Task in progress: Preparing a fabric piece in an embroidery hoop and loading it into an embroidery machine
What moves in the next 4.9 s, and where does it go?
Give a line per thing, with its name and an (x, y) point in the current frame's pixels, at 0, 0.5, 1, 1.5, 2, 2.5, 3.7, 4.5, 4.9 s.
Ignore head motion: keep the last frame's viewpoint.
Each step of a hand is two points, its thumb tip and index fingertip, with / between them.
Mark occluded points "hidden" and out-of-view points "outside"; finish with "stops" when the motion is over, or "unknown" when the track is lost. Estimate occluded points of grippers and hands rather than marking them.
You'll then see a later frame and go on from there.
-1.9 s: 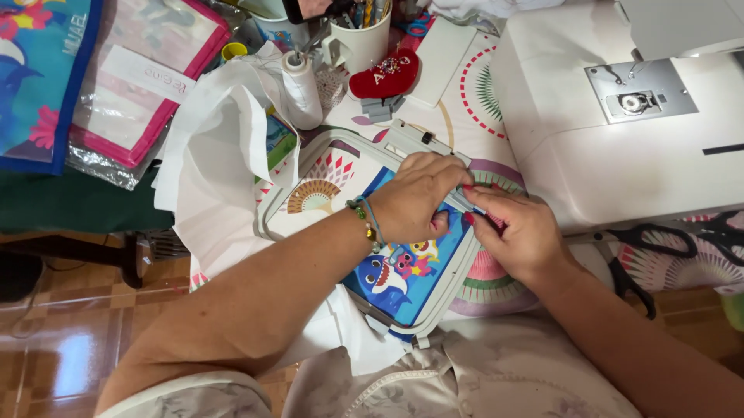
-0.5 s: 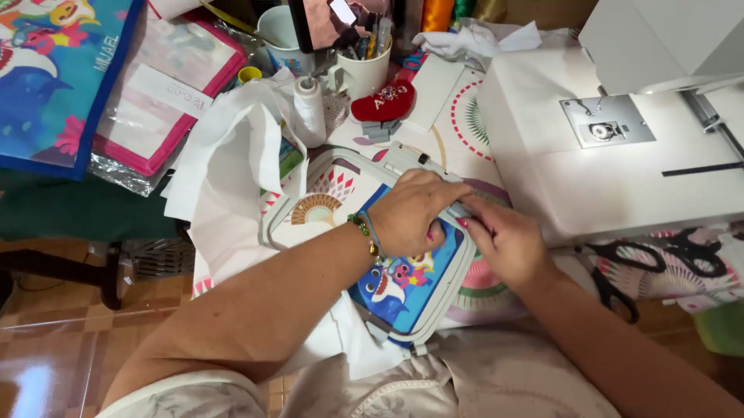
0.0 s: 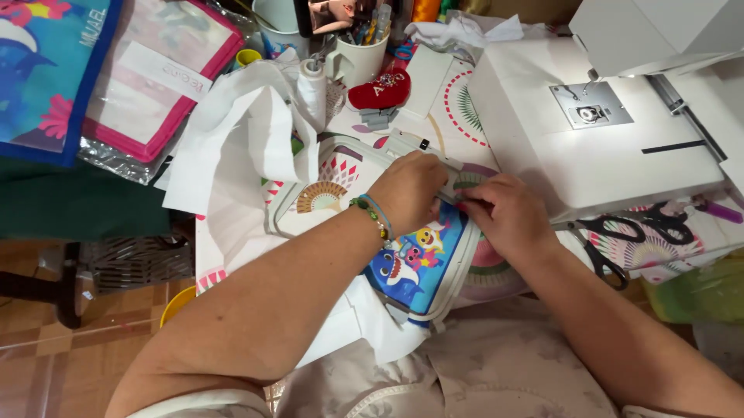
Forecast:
grey embroidery hoop with shark fabric: (378, 221) (373, 223) (382, 222) (384, 224) (385, 235) (383, 224) (387, 229) (375, 231) (381, 236)
small grey hoop clip: (451, 195) (454, 186) (465, 188) (465, 186) (461, 189) (455, 183) (464, 187) (447, 187) (465, 201)
left hand: (435, 202)/(437, 185) (436, 186)/(434, 190) (443, 190)/(436, 199) (447, 209)/(440, 208) (451, 216)/(444, 211) (440, 207)/(439, 194) (446, 216)/(447, 207) (429, 202)/(428, 199) (434, 219)/(440, 205)
right hand: (465, 203)/(465, 191) (458, 201)/(466, 192) (475, 200)/(481, 192) (476, 198)/(480, 188) (481, 211)/(472, 193) (453, 194)/(467, 192) (473, 203)/(478, 196) (452, 207)/(469, 201) (485, 273)/(467, 244)

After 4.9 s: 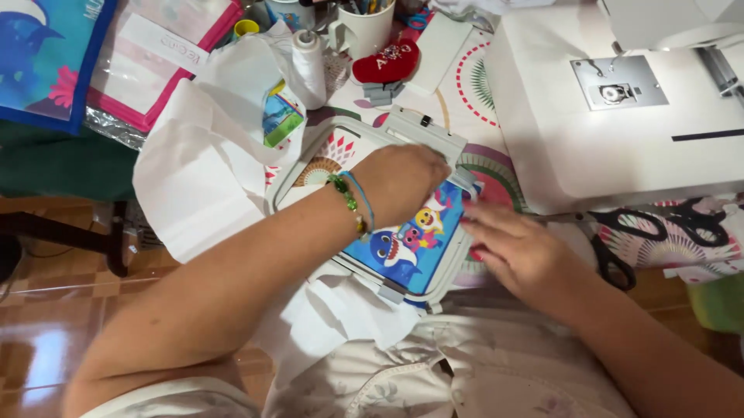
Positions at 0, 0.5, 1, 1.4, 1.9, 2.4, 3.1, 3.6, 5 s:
grey embroidery hoop with shark fabric: (374, 207) (378, 209) (378, 210) (375, 208) (380, 208) (380, 208) (385, 211) (380, 210) (410, 188)
white stabilizer sheet: (203, 186) (203, 186) (203, 186) (203, 186) (203, 186) (239, 248) (242, 241) (239, 232) (232, 165)
left hand: (432, 194)/(441, 180) (428, 247)/(433, 192) (423, 223)/(426, 172) (406, 218)/(392, 163) (271, 406)/(306, 379) (277, 346)/(290, 336) (243, 325)/(245, 340) (288, 363)/(296, 311) (279, 217)/(243, 180)
right hand: (476, 251)/(461, 221) (483, 269)/(466, 232) (483, 269)/(468, 233) (483, 269)/(468, 233) (497, 265)/(478, 236) (604, 409)/(562, 397) (478, 282)/(466, 265) (472, 273)/(461, 251) (433, 236)/(445, 230)

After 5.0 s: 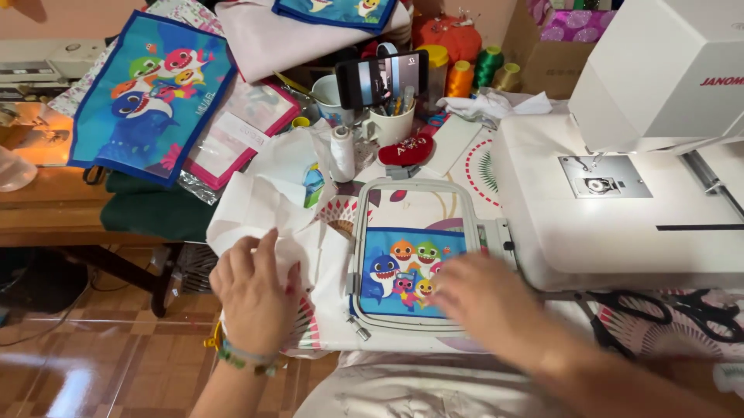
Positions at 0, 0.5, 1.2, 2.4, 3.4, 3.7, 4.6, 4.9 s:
yellow ruler: hidden hidden hidden (288, 63) (485, 246) (476, 271) (457, 292) (447, 299)
white stabilizer sheet: (270, 221) (258, 225) (261, 211) (250, 217) (266, 236) stops
left hand: (299, 265)/(275, 232) (322, 291)/(286, 250) (314, 287)/(294, 249) (297, 286)/(275, 251) (375, 319)/(367, 283) (381, 307)/(382, 297) (333, 306)/(351, 275) (336, 309)/(353, 274)
right hand: (427, 296)/(439, 291) (471, 154)/(450, 144) (481, 153)/(438, 130) (280, 46)/(294, 57) (560, 210)/(550, 222) (578, 240)/(533, 246) (500, 298)/(491, 281) (492, 304)/(480, 290)

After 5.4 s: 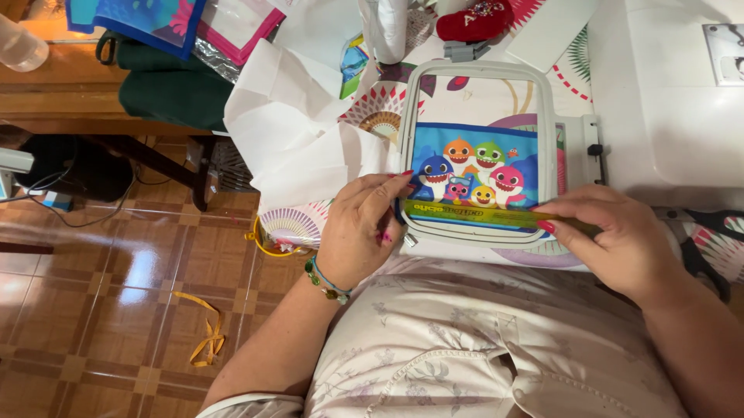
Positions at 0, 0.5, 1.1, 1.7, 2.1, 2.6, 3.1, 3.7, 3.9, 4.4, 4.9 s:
yellow ruler: (500, 216) (496, 218) (494, 216) (491, 220) (491, 217) (492, 216) (492, 216) (491, 215) (492, 217) (534, 219) (559, 230)
left hand: (382, 213)/(408, 175) (448, 255)/(441, 231) (450, 253)/(464, 236) (458, 242)/(473, 233) stops
right hand: (555, 225)/(538, 210) (550, 225)/(535, 210) (548, 224)/(534, 207) (549, 228)/(534, 212) (547, 225)/(532, 209) (546, 225)/(531, 208) (544, 225)/(530, 208) (546, 224)/(530, 209) (546, 224)/(530, 209) (597, 229)/(583, 214) (630, 239)/(609, 224)

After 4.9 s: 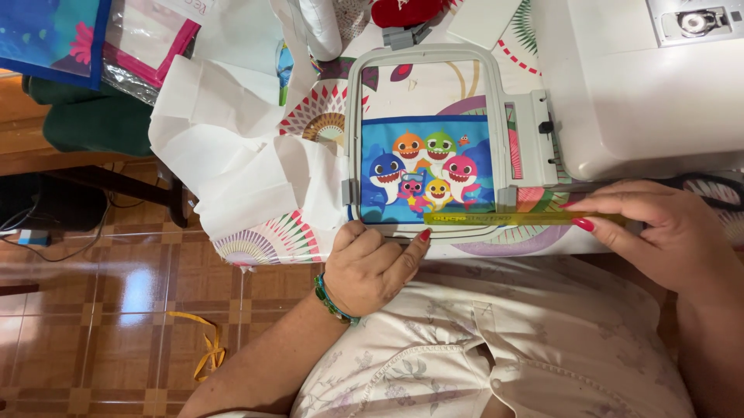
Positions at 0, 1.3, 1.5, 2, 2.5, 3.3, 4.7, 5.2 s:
yellow ruler: (523, 218) (526, 212) (526, 211) (530, 212) (528, 211) (523, 212) (450, 215) (450, 215)
right hand: (593, 221)/(571, 208) (595, 209)/(576, 196) (595, 210)/(576, 196) (594, 212)/(578, 197) (593, 211)/(576, 197) (594, 211)/(575, 199) (506, 214)/(493, 206) (507, 214)/(494, 206)

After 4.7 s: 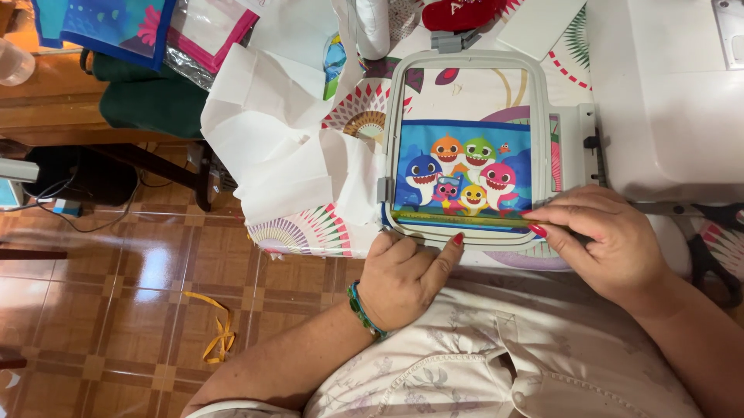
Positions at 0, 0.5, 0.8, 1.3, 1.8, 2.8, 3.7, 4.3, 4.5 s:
yellow ruler: (482, 221) (482, 221) (484, 220) (487, 220) (486, 219) (543, 221) (560, 223) stops
right hand: (540, 225)/(528, 216) (542, 226)/(529, 216) (542, 224)/(528, 214) (540, 223)/(529, 213) (540, 223)/(528, 212) (608, 230)/(599, 219) (627, 233)/(616, 219) stops

